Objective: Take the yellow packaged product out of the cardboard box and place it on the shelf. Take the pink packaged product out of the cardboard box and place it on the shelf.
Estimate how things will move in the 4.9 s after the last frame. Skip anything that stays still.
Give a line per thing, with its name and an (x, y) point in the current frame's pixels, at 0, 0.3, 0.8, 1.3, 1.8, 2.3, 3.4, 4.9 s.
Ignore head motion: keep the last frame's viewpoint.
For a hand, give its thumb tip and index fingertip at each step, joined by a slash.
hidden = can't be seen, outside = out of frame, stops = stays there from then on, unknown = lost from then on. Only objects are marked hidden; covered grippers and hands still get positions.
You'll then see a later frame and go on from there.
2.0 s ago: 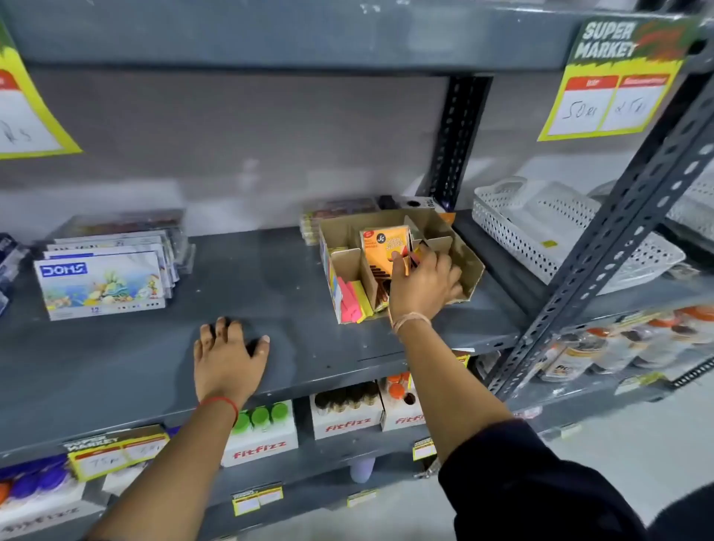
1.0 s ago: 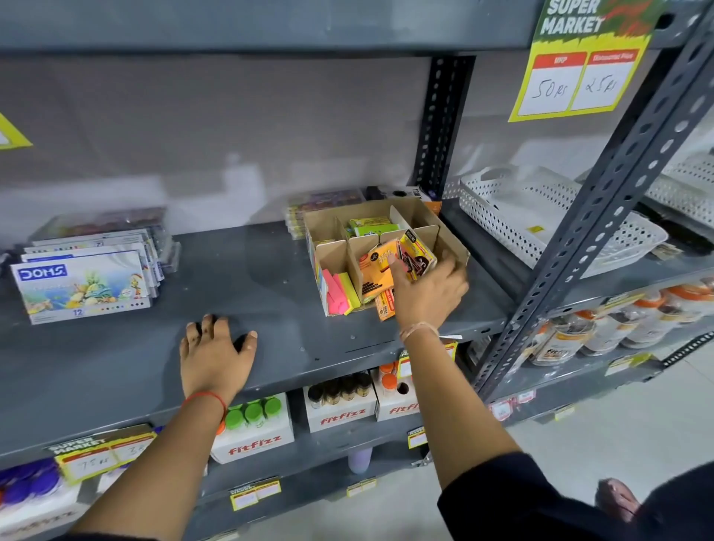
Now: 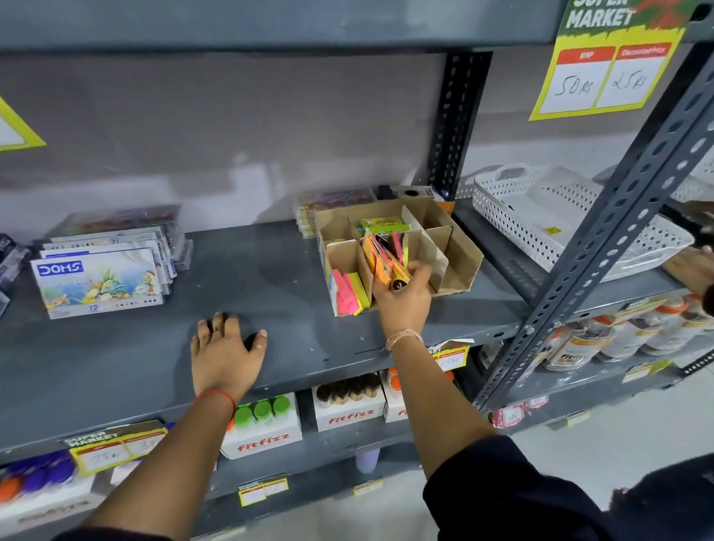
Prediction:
orange sticky note pack: (379, 263) (379, 257) (379, 251) (274, 228) (280, 269) (281, 276) (216, 286) (224, 295)
orange sticky note pack with yellow-black label: hidden hidden hidden (281, 280) (271, 308) (277, 307) stops
yellow sticky note pack: hidden hidden hidden hidden hidden (282, 294) (282, 294) (226, 349)
pink sticky note pack: (395, 252) (394, 252) (392, 248) hidden hidden hidden hidden (281, 278)
left hand: (258, 333)/(234, 319) (259, 332)/(233, 318) (258, 333)/(233, 317) (218, 326)/(202, 307) (222, 325)/(211, 299) (203, 331)/(192, 308) (194, 334)/(181, 309) (187, 334)/(184, 312)
right hand: (374, 280)/(404, 267) (382, 275)/(407, 261) (382, 267)/(403, 257) (272, 230)/(298, 233) (279, 267)/(311, 271) (299, 302)/(274, 258) (213, 303)/(209, 273) (230, 379)/(218, 342)

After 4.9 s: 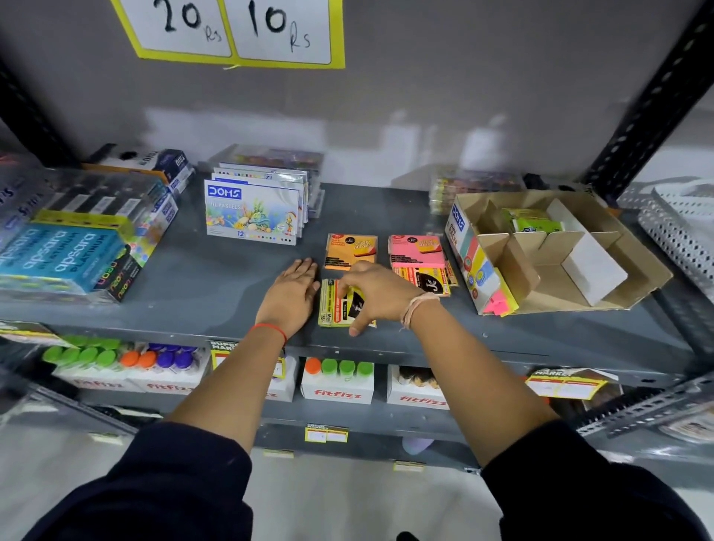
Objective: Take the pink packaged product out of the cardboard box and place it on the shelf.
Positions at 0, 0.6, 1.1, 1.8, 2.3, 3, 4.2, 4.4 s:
orange sticky note pack with yellow-black label: (424, 281) (424, 281) (424, 281) (414, 339) (408, 311) (410, 310) (346, 245) (350, 245)
pink sticky note pack: (416, 250) (413, 249) (408, 252) (420, 299) (415, 272) (420, 275) stops
right hand: (348, 334)/(340, 295) (415, 300)/(414, 245) (420, 258)/(409, 243) (430, 341)/(420, 314) (420, 289)/(407, 270) (389, 325)/(416, 298) (343, 258)/(350, 244) (376, 254)/(382, 216)

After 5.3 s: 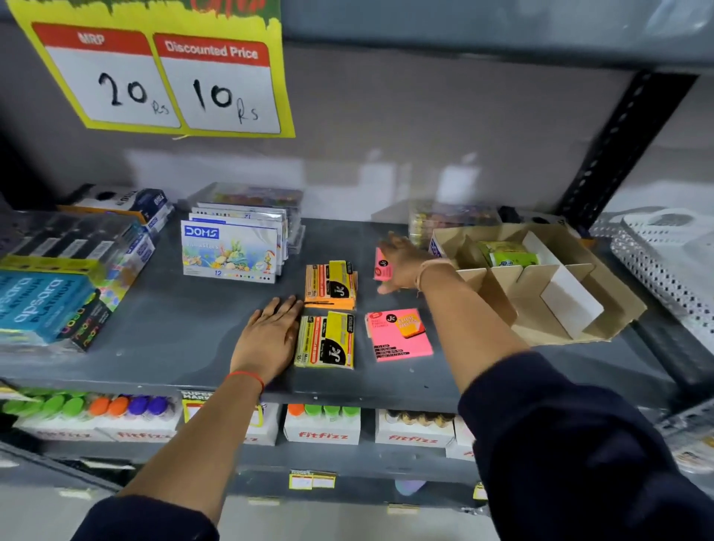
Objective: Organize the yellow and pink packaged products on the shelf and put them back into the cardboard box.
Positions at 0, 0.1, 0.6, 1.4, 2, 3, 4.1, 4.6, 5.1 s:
yellow sticky note pack: (326, 340) (326, 340) (326, 340) (326, 340) (326, 340) (318, 346) (524, 317) (503, 327) (526, 349)
pink sticky note pack: (387, 264) (386, 264) (385, 282) (388, 344) (396, 343) stops
yellow sticky note pack: (407, 304) (407, 304) (407, 304) (407, 304) (393, 291) (313, 347) (531, 312) (511, 324) (529, 347)
left hand: (292, 319)/(300, 293) (292, 318)/(300, 294) (293, 320)/(301, 295) (296, 320)/(299, 294) (296, 321)/(298, 296) (290, 319)/(288, 292) (349, 337)/(346, 313) stops
right hand: (379, 289)/(379, 235) (387, 290)/(386, 242) (392, 302)/(383, 266) (398, 379)/(385, 343) (397, 314)/(391, 283) (328, 367)/(321, 327) (499, 302)/(528, 298) (494, 312)/(513, 316) (400, 378)/(373, 293)

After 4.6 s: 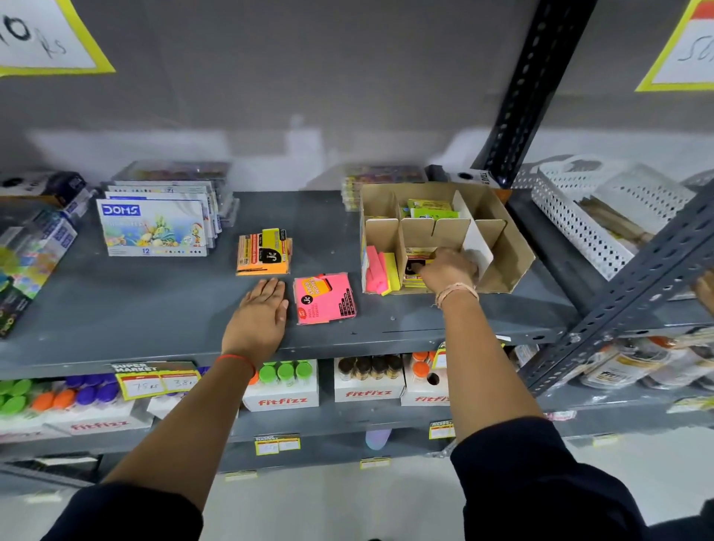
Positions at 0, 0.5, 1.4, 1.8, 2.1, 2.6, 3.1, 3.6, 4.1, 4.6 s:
orange sticky note pack with yellow-black label: (263, 251) (263, 251) (263, 251) (263, 251) (263, 251) (263, 251) (264, 255) (278, 257) (414, 209) (428, 253)
pink sticky note pack: (325, 301) (325, 301) (425, 237) (426, 265) stops
pink sticky note pack: (325, 297) (325, 297) (425, 231) (426, 257) (428, 261) stops
left hand: (282, 300)/(278, 277) (282, 298)/(279, 277) (289, 300)/(284, 279) (288, 299)/(283, 277) (287, 299)/(282, 277) (276, 299)/(272, 276) (276, 301)/(271, 279) (277, 301)/(272, 277) (316, 297)/(307, 272) (314, 297)/(307, 273)
right hand: (417, 261)/(436, 264) (327, 326)/(300, 253) (402, 237)/(432, 213) (407, 241)/(430, 243) (435, 246)/(437, 257) (279, 259)/(273, 195) (270, 277)/(263, 244) (274, 280)/(290, 244) (402, 221)/(435, 214) (428, 248)/(444, 258)

